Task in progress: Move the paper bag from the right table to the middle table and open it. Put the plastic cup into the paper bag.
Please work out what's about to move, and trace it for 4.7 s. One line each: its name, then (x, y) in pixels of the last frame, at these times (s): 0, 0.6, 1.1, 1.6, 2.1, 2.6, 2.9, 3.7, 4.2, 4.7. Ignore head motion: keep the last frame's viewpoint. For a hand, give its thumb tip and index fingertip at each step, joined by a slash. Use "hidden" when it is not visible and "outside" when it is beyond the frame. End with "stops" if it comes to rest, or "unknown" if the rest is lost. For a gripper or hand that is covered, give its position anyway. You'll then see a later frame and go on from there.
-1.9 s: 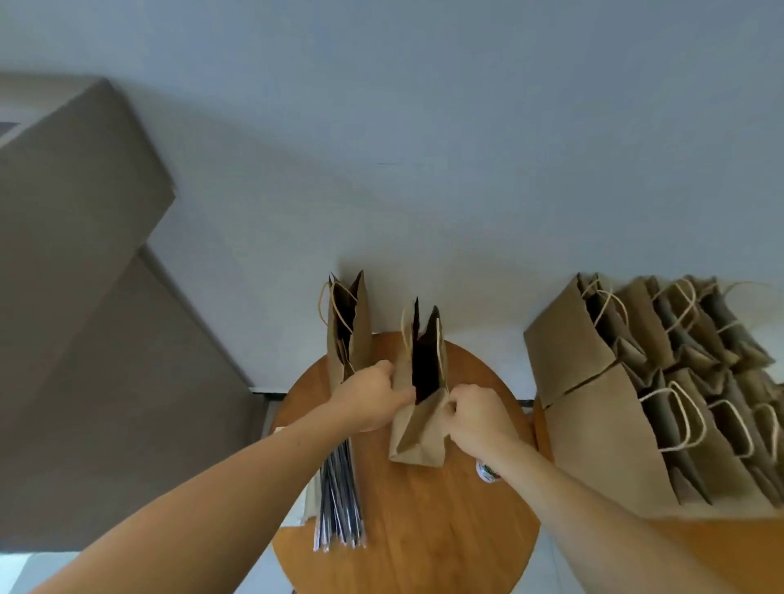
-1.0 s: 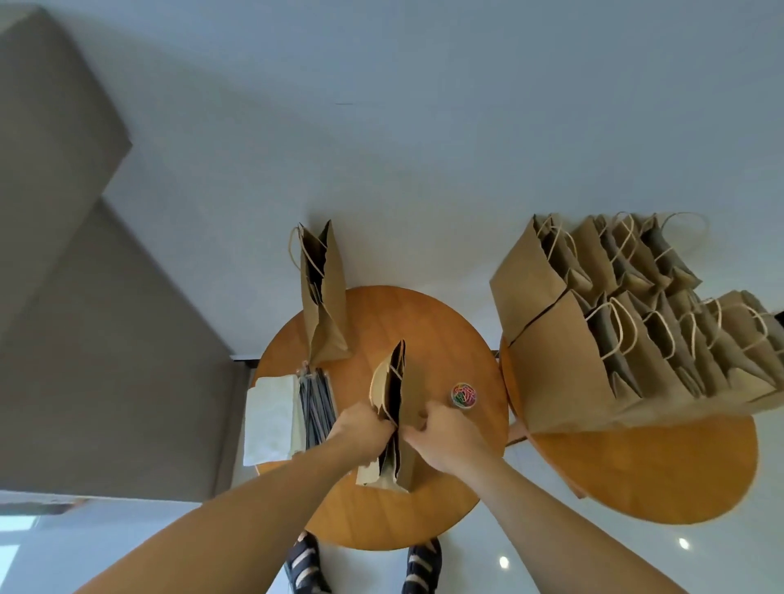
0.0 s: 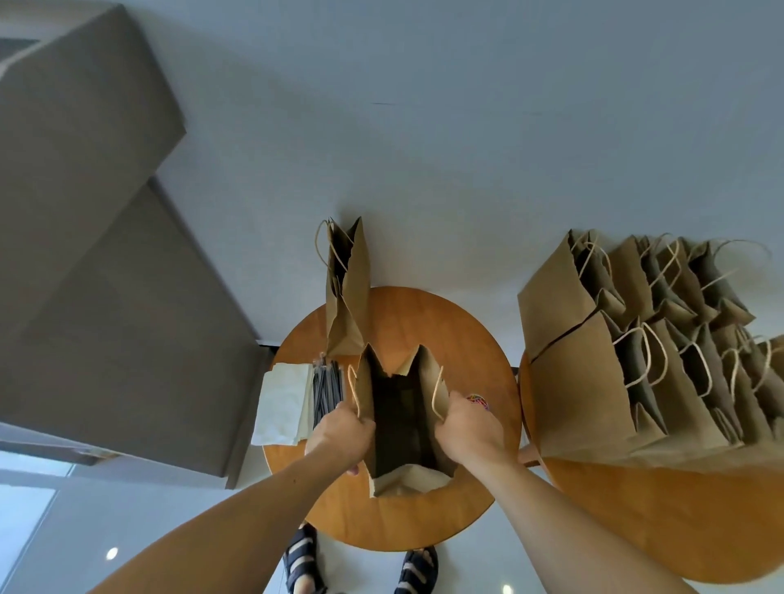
clear lidded plastic cup: hidden hidden hidden outside outside outside outside outside (316, 167) (412, 294)
left hand: (365, 419)/(356, 414) (385, 415)/(366, 415) (373, 400)/(368, 371) (211, 213)/(182, 141) outside outside outside outside (242, 168)/(226, 117) (391, 436)/(375, 391)
right hand: (437, 416)/(445, 407) (446, 406)/(459, 401) (446, 403)/(449, 360) (299, 237)/(301, 197) outside outside outside outside (274, 154)/(305, 80) (393, 300)/(422, 248)

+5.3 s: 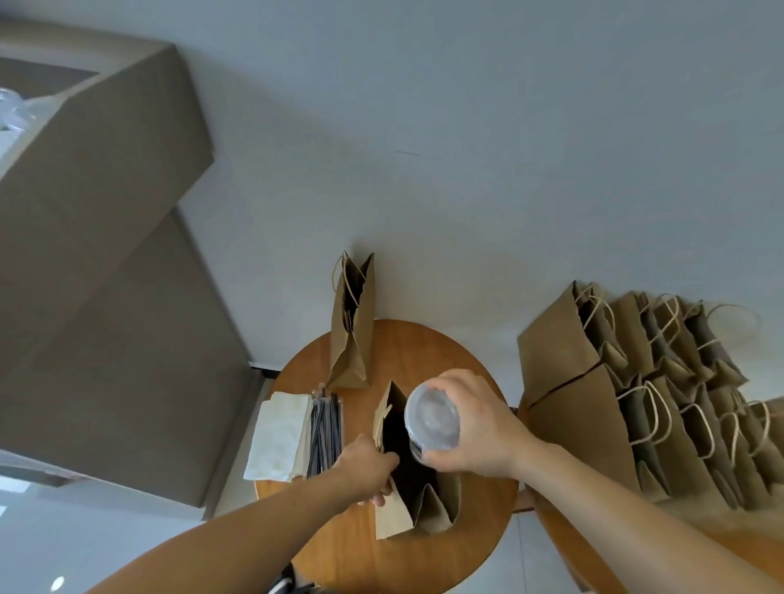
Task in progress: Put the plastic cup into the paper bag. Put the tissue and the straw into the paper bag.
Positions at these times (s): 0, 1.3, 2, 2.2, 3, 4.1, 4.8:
brown paper bag: (413, 472) (414, 452) stops
clear lidded plastic cup: (432, 423) hidden (383, 457) (395, 453) hidden (404, 457) (404, 457)
white tissue: hidden hidden hidden hidden (269, 424) (278, 426) (261, 443)
left hand: (391, 457)/(384, 471) (373, 457)/(373, 452) (380, 459)/(371, 452) (377, 480)/(381, 433) (245, 416)/(244, 407) (261, 426)/(258, 438) (249, 432)/(256, 431)
right hand: (417, 456)/(419, 385) (394, 463)/(390, 425) (390, 471)/(396, 422) (399, 459)/(400, 459) (284, 420)/(293, 424) (286, 425)/(289, 433) (312, 448)/(318, 451)

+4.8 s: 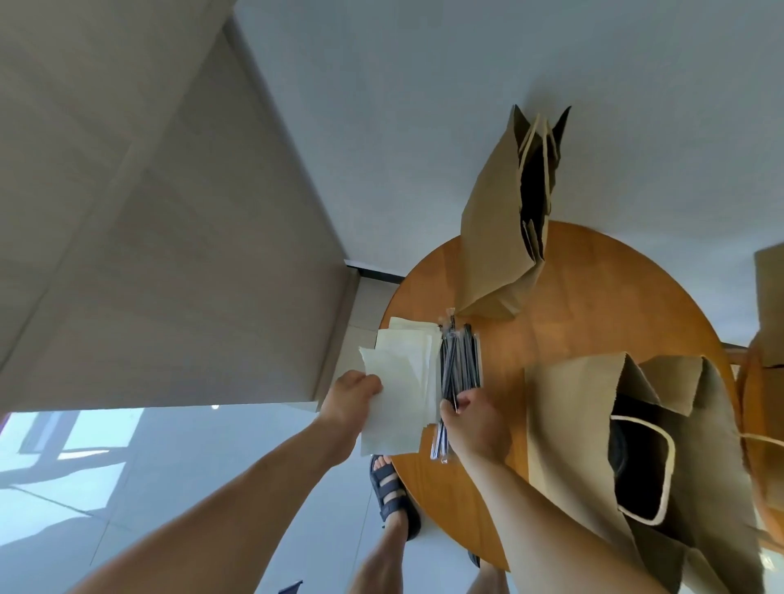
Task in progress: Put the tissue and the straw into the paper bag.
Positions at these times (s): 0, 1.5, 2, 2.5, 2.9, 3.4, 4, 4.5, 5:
brown paper bag: (637, 472) (637, 472) (637, 472) (637, 472) (644, 487) (641, 462) (644, 463) (628, 462) (626, 457)
white tissue: (393, 399) (520, 328) outside outside (695, 383) (608, 436) (591, 420) (649, 484) hidden
wrapped black straw: hidden (515, 344) outside outside (674, 386) (603, 447) (585, 421) hidden hidden
left hand: (376, 384)/(384, 384) (528, 317)/(518, 308) unknown
right hand: (447, 397)/(455, 402) (513, 372)/(569, 334) outside outside (682, 406)/(688, 392) (611, 464)/(597, 448) (593, 445)/(603, 428) outside (717, 482)/(646, 510)

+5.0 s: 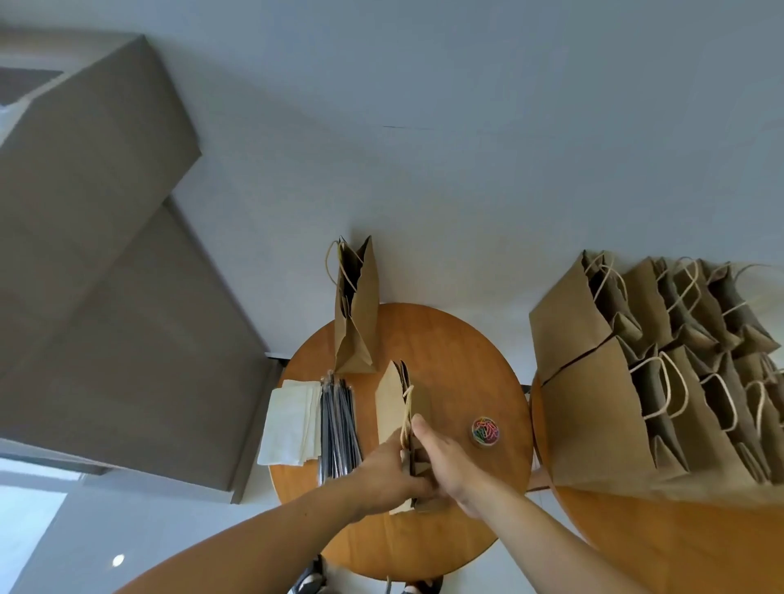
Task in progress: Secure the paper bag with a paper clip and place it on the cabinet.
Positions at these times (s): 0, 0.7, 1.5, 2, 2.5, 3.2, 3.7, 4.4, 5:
brown paper bag: (405, 431) (409, 480) (438, 471) (443, 463) (442, 465) (426, 474) stops
red paper clip: hidden hidden hidden hidden hidden (446, 423) (423, 429) stops
left hand: (435, 488)/(422, 445) (392, 449)/(385, 468) (419, 431)/(408, 440) stops
right hand: (413, 414)/(390, 443) (432, 432)/(427, 421) (494, 400)/(489, 414) (482, 429)/(488, 438) (487, 420)/(486, 428) (447, 426)/(441, 415) (423, 424)/(424, 420) stops

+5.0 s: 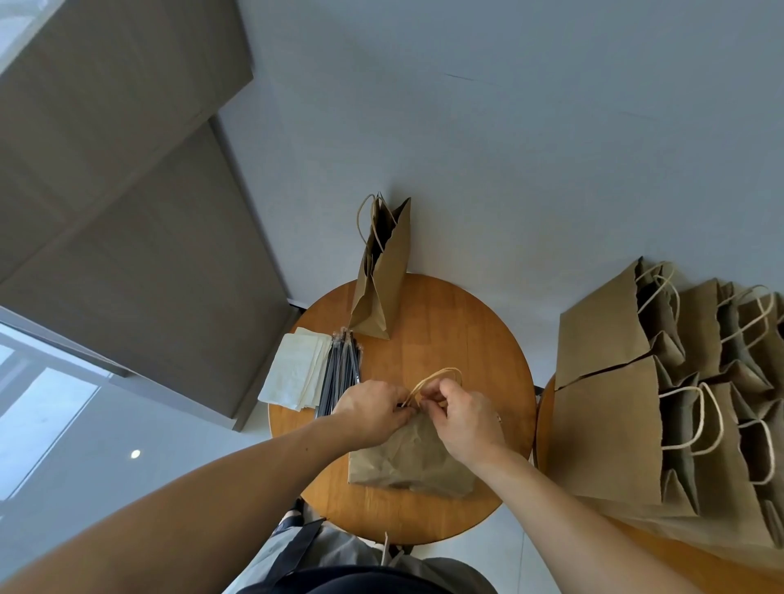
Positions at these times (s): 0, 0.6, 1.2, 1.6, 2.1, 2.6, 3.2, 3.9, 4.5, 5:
brown paper bag: (412, 453) (414, 454) (416, 452) (417, 453) (333, 478) outside outside outside outside outside
red paper clip: (420, 403) (420, 409) (422, 424) (425, 423) (334, 416) outside hidden outside outside outside
left hand: (415, 403)/(404, 415) (414, 402)/(405, 411) (390, 419)/(391, 386) (366, 420)/(373, 417) (257, 426)/(265, 440) outside unknown
right hand: (423, 399)/(423, 391) (422, 407)/(429, 404) (463, 415)/(474, 400) (476, 436)/(477, 428) (418, 414)/(418, 408) outside outside outside outside outside

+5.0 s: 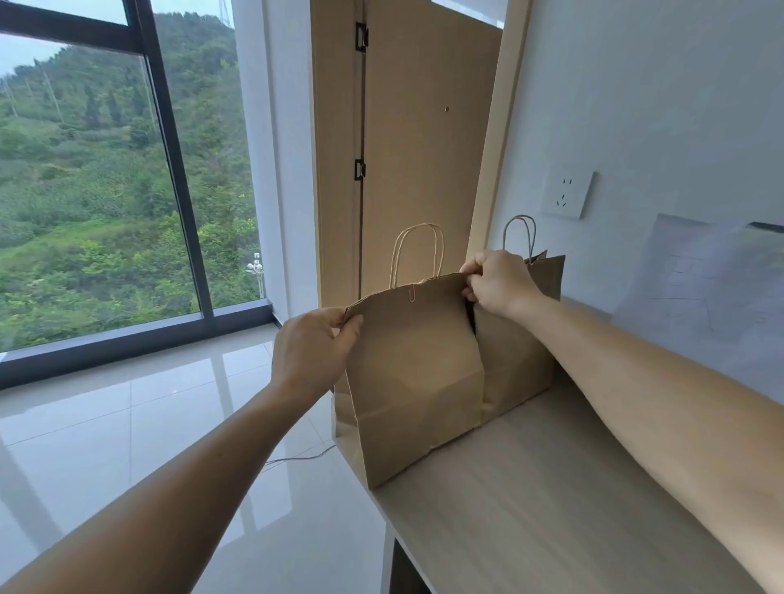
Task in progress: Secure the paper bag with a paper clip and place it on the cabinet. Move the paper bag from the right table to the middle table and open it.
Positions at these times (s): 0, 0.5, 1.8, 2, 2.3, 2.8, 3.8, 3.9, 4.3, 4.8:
left hand: (356, 313)/(363, 319) (416, 366)/(415, 307) unknown
right hand: (477, 280)/(461, 280) (486, 336)/(497, 301) unknown

